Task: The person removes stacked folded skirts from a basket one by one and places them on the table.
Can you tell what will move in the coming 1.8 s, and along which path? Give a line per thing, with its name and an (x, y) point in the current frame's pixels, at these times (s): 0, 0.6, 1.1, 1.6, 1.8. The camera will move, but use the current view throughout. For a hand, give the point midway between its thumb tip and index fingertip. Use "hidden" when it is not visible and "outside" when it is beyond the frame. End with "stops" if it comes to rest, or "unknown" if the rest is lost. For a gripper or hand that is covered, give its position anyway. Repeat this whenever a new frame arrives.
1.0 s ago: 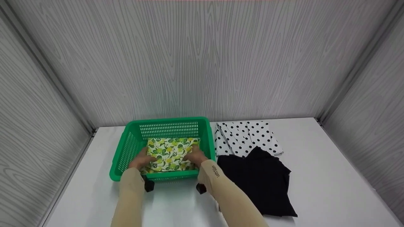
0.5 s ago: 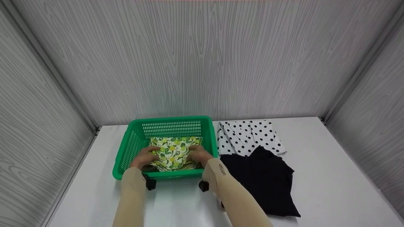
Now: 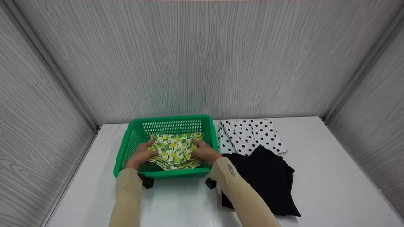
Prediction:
folded lemon-print skirt: (175, 151) (180, 143) (187, 142) (198, 142) (204, 142)
left hand: (154, 143) (156, 136) (161, 137) (172, 138) (178, 138)
right hand: (189, 144) (196, 135) (205, 134) (217, 134) (223, 134)

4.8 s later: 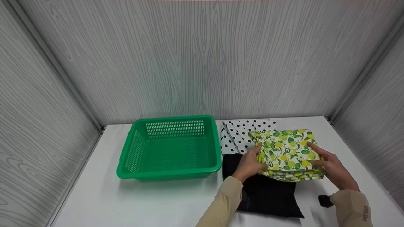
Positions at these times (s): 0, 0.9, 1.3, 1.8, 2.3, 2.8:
folded lemon-print skirt: (288, 154) (303, 151) (313, 154) (316, 150) stops
left hand: (261, 150) (275, 151) (291, 161) unknown
right hand: (305, 148) (319, 145) (326, 147) (331, 142) (336, 145) unknown

